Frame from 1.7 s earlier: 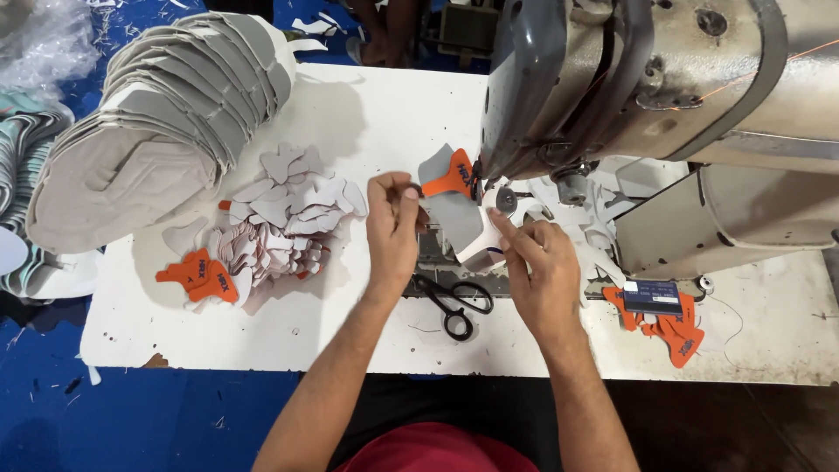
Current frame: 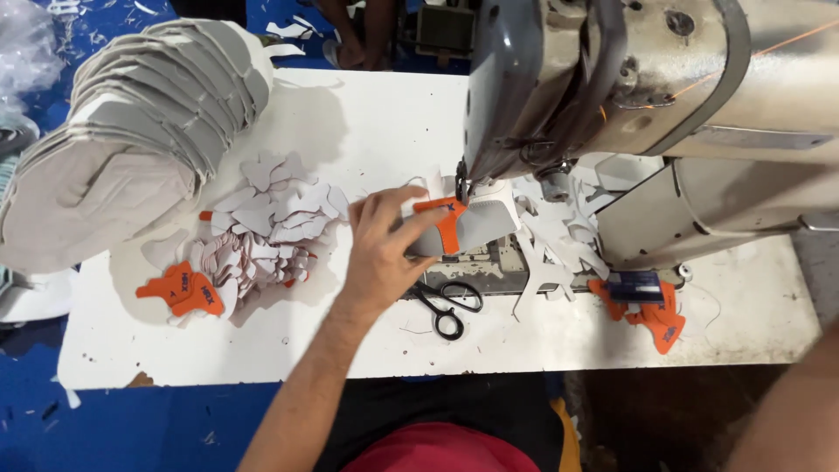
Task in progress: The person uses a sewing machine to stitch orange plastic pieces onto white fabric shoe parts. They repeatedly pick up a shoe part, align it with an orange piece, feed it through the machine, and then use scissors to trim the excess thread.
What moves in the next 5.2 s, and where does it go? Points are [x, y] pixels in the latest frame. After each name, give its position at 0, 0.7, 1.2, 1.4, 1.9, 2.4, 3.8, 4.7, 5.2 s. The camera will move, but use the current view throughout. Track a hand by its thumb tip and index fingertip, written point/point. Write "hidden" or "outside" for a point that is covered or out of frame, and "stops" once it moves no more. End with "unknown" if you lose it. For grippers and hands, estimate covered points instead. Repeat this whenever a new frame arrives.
grey and white shoe upper with orange tab: [465, 226] [451, 216] [463, 215] [461, 204] [461, 189] [435, 163] stops
grey and white shoe upper: hidden hidden hidden hidden hidden hidden [425, 259] [409, 251] [411, 255]
left hand: [439, 264]/[441, 215] [445, 267]/[438, 227] [470, 259]/[459, 216] [455, 251]/[449, 214] [423, 222]/[432, 199] [408, 218]/[407, 185] [436, 280]/[422, 265] [432, 289]/[420, 295] [432, 287]/[420, 291]
right hand: [788, 323]/outside [493, 199]/[482, 197] [503, 181]/[496, 181] [510, 184]/[491, 181] [590, 225]/[595, 221] [695, 260]/[727, 241] [486, 300]/[477, 276] [457, 293]/[451, 274] [463, 286]/[453, 274]

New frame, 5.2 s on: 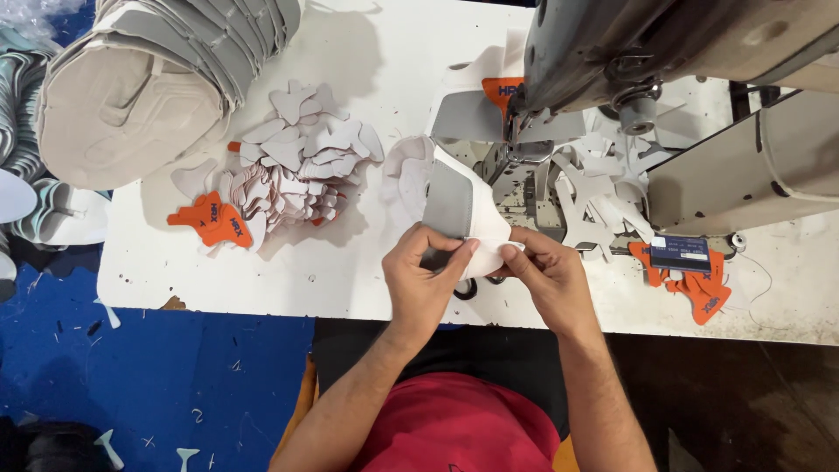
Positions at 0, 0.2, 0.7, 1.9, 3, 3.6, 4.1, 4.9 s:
grey and white shoe upper: [452, 210] [455, 202] [453, 216] [460, 220] [457, 192] [456, 191] [455, 199] [456, 276]
orange plastic logo piece: hidden hidden [222, 228] [267, 239] [472, 234] [470, 230] [468, 239] [471, 323]
black scissors: [465, 287] [465, 287] [465, 287] [465, 287] [465, 287] [465, 287] [465, 287] [497, 292]
left hand: [474, 244]/[460, 248] [468, 237]/[434, 249] [237, 239]/[209, 230] [253, 238]/[246, 240] [468, 229]/[460, 220] [470, 225]/[462, 216] [461, 258]/[445, 223] [470, 328]/[451, 276]
right hand: [505, 248]/[493, 235] [490, 250]/[495, 244] [487, 244]/[495, 235] [499, 243]/[503, 233] [496, 239]/[499, 228] [492, 236]/[495, 223] [488, 240]/[494, 234] [524, 299]/[553, 258]

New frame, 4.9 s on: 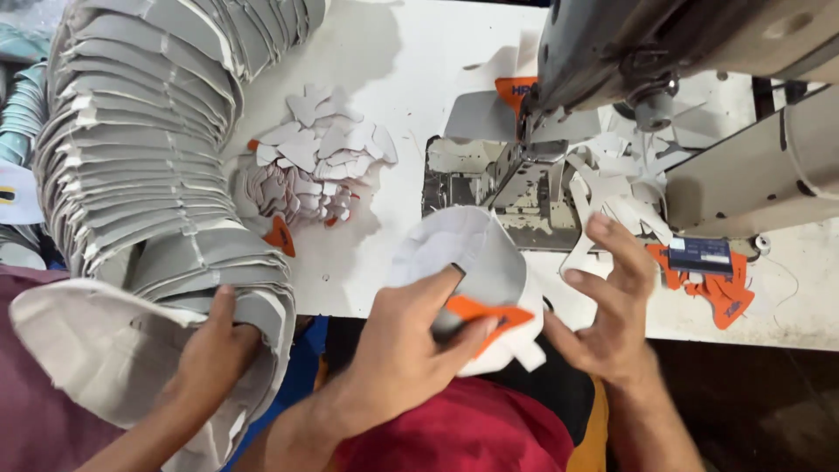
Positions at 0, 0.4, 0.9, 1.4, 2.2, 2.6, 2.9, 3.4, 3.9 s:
grey and white shoe upper: [475, 269] [479, 230] [467, 242] [543, 300] [531, 180] [536, 171] [533, 167] [525, 158] [523, 146]
orange plastic logo piece: [490, 319] [477, 267] [473, 287] [518, 314] [516, 175] [519, 160] [521, 159] [513, 143] [507, 128]
black scissors: [520, 279] [535, 284] [619, 221] [679, 199] stops
left hand: [489, 323]/[469, 270] [479, 267]/[453, 245] [474, 289]/[447, 270] [521, 322]/[507, 298] [517, 180]/[498, 121] [518, 162]/[500, 102] [508, 162]/[495, 107] [501, 134]/[516, 70] [494, 106]/[528, 86]
right hand: [544, 291]/[577, 250] [514, 292]/[543, 261] [614, 176]/[631, 148] [589, 335]/[533, 301] [602, 209]/[533, 159] [586, 200]/[555, 154] [593, 202]/[548, 167] [570, 203]/[548, 164] [529, 204]/[524, 148]

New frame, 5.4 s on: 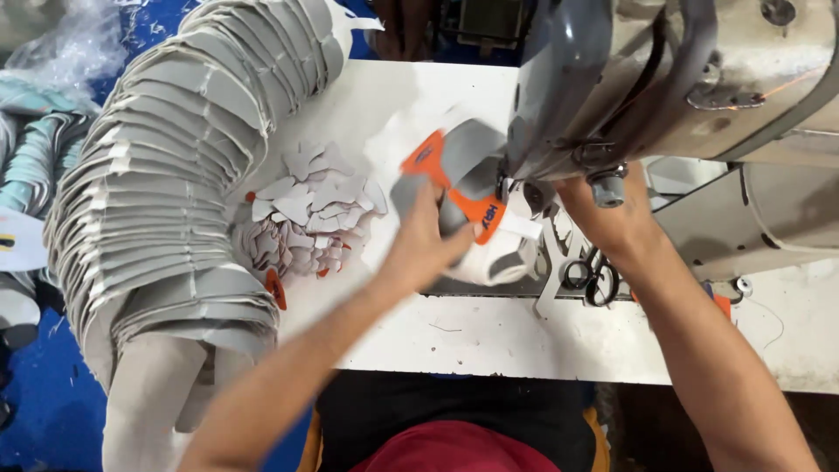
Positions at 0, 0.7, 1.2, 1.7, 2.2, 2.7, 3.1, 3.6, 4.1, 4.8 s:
grey and white shoe upper with orange tab: [426, 151] [426, 151] [426, 151] [393, 174] [390, 182] [369, 100] [429, 31] hidden hidden hidden
orange plastic logo piece: [480, 212] [478, 196] [475, 196] [475, 196] [475, 196] [475, 196] [476, 184] [476, 184] [467, 172] [479, 204]
black scissors: [593, 269] [593, 269] [599, 248] [505, 347] [432, 303] [512, 351] [613, 281] [609, 273] stops
left hand: [476, 228]/[452, 192] [486, 212]/[456, 201] [435, 246]/[404, 216] [392, 198]/[370, 181] [386, 208]/[364, 196] [390, 197]/[350, 168] [490, 191]/[479, 177] [486, 195]/[479, 179] [482, 184]/[464, 176] [446, 217]/[456, 200]
right hand: [548, 153]/[551, 148] [590, 178]/[584, 162] [586, 269]/[608, 248] [493, 394]/[496, 368] [422, 329]/[430, 303] [488, 365]/[506, 350] [604, 317]/[612, 298] [501, 251]/[503, 227] [520, 229]/[512, 198] [543, 226]/[540, 193]

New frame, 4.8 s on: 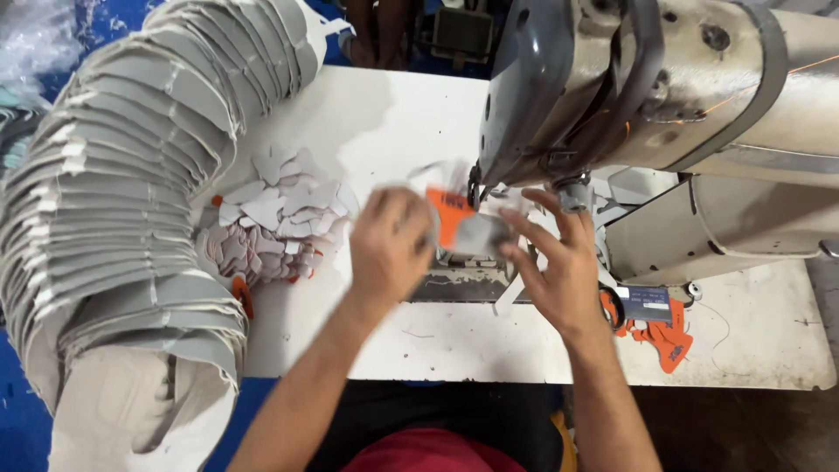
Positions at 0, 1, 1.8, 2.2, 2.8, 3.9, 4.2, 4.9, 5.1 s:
grey and white shoe upper: [465, 226] [472, 222] [471, 196] [438, 182] stops
orange plastic logo piece: [450, 212] [470, 216] [463, 186] [463, 164] stops
grey and white shoe upper: hidden hidden hidden hidden [142, 406] [170, 375] [373, 311] [452, 270] [445, 262]
left hand: [419, 224]/[428, 208] [476, 263]/[468, 224] [442, 220]/[451, 194] [394, 255]/[384, 223] [217, 327]/[185, 307] [217, 375]/[210, 355] [387, 372]/[369, 321] [471, 328]/[454, 295] [463, 301]/[451, 298]
right hand: [511, 234]/[508, 203] [523, 200]/[502, 186] [709, 236]/[720, 214] [737, 281]/[729, 297] [246, 334]/[233, 292] [233, 328]/[221, 289] [424, 337]/[425, 308] [497, 299]/[494, 278] [490, 307]/[493, 278]

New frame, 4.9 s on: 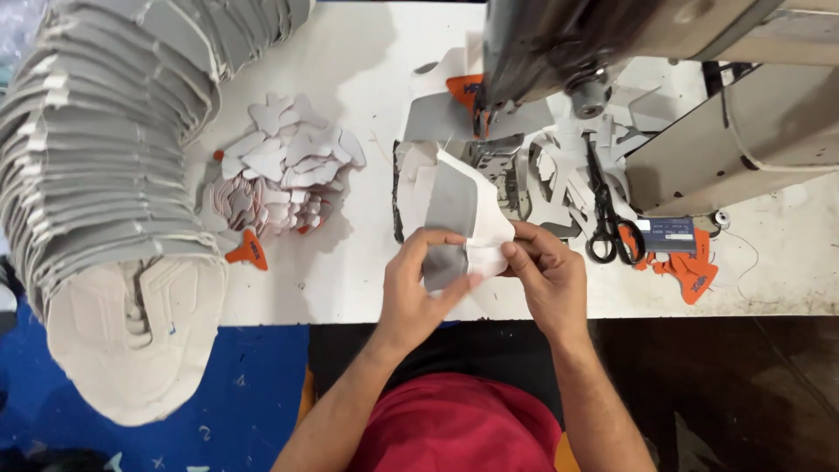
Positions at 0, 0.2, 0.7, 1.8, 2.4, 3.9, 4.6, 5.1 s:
grey and white shoe upper: [456, 216] [449, 208] [452, 206] [458, 206] [469, 220] [451, 200] stops
orange plastic logo piece: [249, 250] [249, 250] [249, 250] [249, 250] [280, 247] [475, 245] [464, 252] [464, 250]
left hand: [477, 274]/[457, 241] [468, 248]/[455, 245] [473, 248]/[453, 250] [473, 247]/[447, 257] [275, 256]/[250, 235] [470, 242]/[458, 227] [467, 249]/[468, 237] [465, 244]/[463, 230]
right hand: [505, 246]/[502, 225] [497, 255]/[501, 225] [501, 251]/[501, 227] [505, 256]/[513, 237] [507, 254]/[515, 234] [497, 245]/[503, 224] [486, 251]/[494, 229] [500, 255]/[496, 235]

